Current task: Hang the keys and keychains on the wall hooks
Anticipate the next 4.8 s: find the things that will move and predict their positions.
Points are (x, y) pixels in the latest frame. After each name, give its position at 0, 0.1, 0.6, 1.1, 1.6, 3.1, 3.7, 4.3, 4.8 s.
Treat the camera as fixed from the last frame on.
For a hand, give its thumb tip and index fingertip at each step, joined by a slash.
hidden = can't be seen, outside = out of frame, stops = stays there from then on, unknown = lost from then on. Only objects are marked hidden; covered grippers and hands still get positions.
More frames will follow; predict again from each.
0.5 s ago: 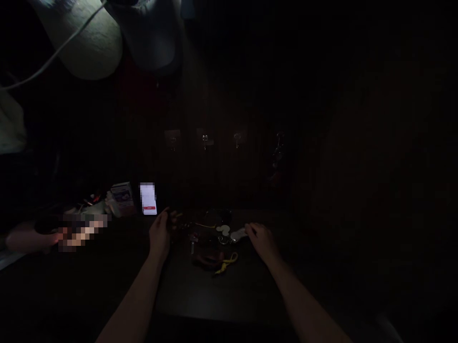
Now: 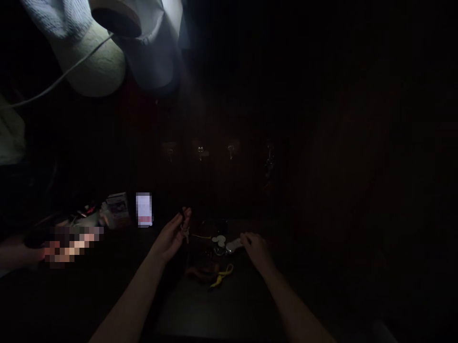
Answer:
dark keychain with metal clasp: (185, 224) (189, 221) (196, 208) (194, 182) (204, 173) (202, 168) stops
left hand: (183, 217)/(185, 211) (185, 215)/(187, 209) (194, 203)/(191, 199) (193, 173)/(189, 171) (204, 164)/(199, 163) (191, 218)/(191, 219) (195, 232)/(196, 230) (206, 244)/(205, 245) (195, 226)/(196, 228)

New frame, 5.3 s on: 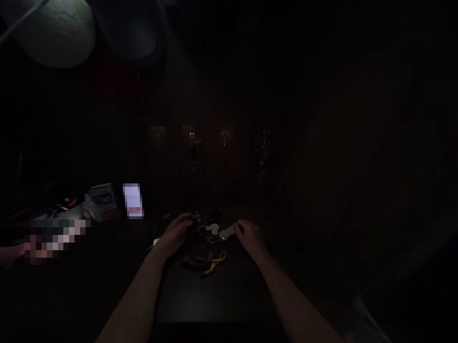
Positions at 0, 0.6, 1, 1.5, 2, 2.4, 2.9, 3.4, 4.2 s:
black-headed key on a clip: (196, 222) (208, 225) (212, 231) (215, 229) (212, 230) (211, 232) (213, 231) (235, 211) (225, 161)
left hand: (193, 221)/(193, 215) (208, 226)/(209, 221) (214, 233)/(213, 228) (211, 233)/(214, 223) (214, 235)/(217, 226) (210, 230)/(213, 221) (211, 231)/(214, 222) (201, 219)/(203, 217) (201, 219)/(202, 221)
right hand: (236, 224)/(235, 230) (222, 229)/(218, 227) (217, 233)/(214, 228) (221, 230)/(220, 228) (218, 232)/(215, 230) (221, 237)/(208, 230) (215, 238)/(209, 232) (234, 198)/(232, 195) (222, 147)/(223, 152)

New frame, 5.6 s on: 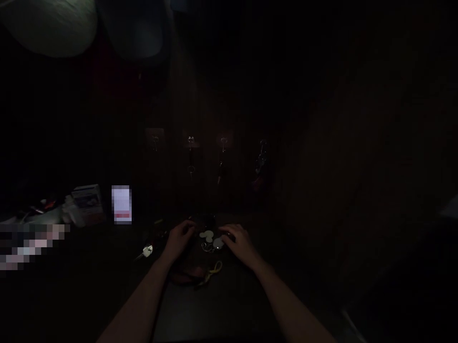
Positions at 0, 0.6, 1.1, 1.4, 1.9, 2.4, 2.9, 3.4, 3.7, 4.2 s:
key with yellow loop: (211, 272) (211, 272) (211, 272) (209, 267) (219, 245) (213, 240) (213, 236) (211, 235) (207, 232) (197, 219)
left hand: (195, 228)/(197, 226) (186, 227)/(188, 226) (171, 222)/(174, 219) (194, 231)/(198, 229) (214, 245)/(218, 243) (214, 239)/(212, 244) (211, 240)/(211, 230) (211, 241)/(213, 234) (209, 234)/(211, 234) (196, 218)/(201, 221)
right hand: (223, 236)/(217, 230) (228, 235)/(224, 232) (212, 265)/(211, 260) (214, 262)/(213, 263) (215, 234)/(218, 237) (216, 228)/(220, 236) (217, 226)/(222, 236) (219, 225)/(217, 234) (222, 223)/(216, 224) (243, 219)/(241, 224)

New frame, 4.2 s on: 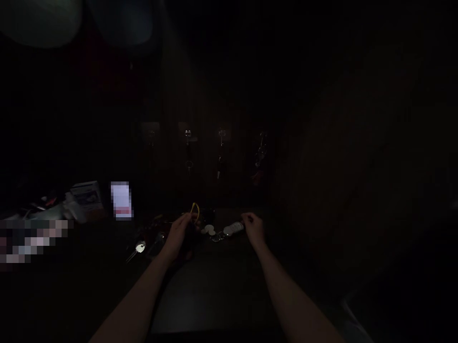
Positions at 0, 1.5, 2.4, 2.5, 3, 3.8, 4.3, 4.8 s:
key with yellow loop: (195, 214) (188, 151) (187, 156) stops
left hand: (194, 214)/(199, 216) (189, 146)/(192, 151) (192, 174)/(192, 176) (193, 180)/(193, 180) (198, 215)/(195, 211) (204, 219)/(202, 217) (203, 217)/(200, 215) (198, 216)/(198, 215)

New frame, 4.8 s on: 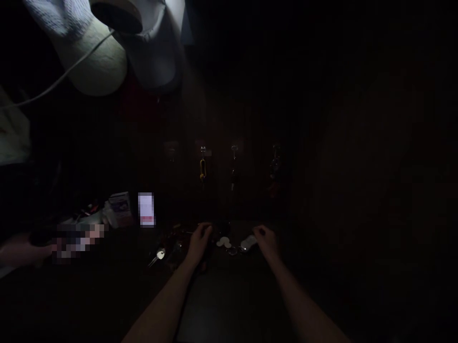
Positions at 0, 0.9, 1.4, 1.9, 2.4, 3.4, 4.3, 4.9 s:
silver key with red cord: hidden hidden hidden hidden hidden hidden (187, 252) (194, 230)
left hand: (213, 227)/(213, 226) (213, 224)/(218, 233) (210, 223)/(215, 231) (185, 224)/(188, 217) (199, 237)/(201, 237) (189, 264)/(191, 262) (192, 250)/(196, 246) (194, 212)/(196, 207)

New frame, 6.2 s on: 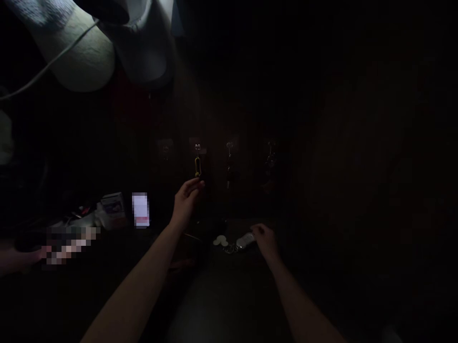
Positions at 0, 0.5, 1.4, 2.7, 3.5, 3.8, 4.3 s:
silver key with red cord: (198, 194) (199, 173) (202, 176) (198, 180) stops
left hand: (199, 189)/(198, 180) (196, 160)/(197, 152) (202, 171)/(195, 162) (168, 233)/(171, 227) (184, 226)/(185, 227) (207, 224)/(207, 224) (213, 235)/(211, 233)
right hand: (253, 227)/(250, 230) (253, 226)/(250, 230) (253, 226)/(250, 230) (253, 227)/(250, 229) (241, 231)/(239, 235) (234, 238)/(234, 239) (226, 246)/(226, 244)

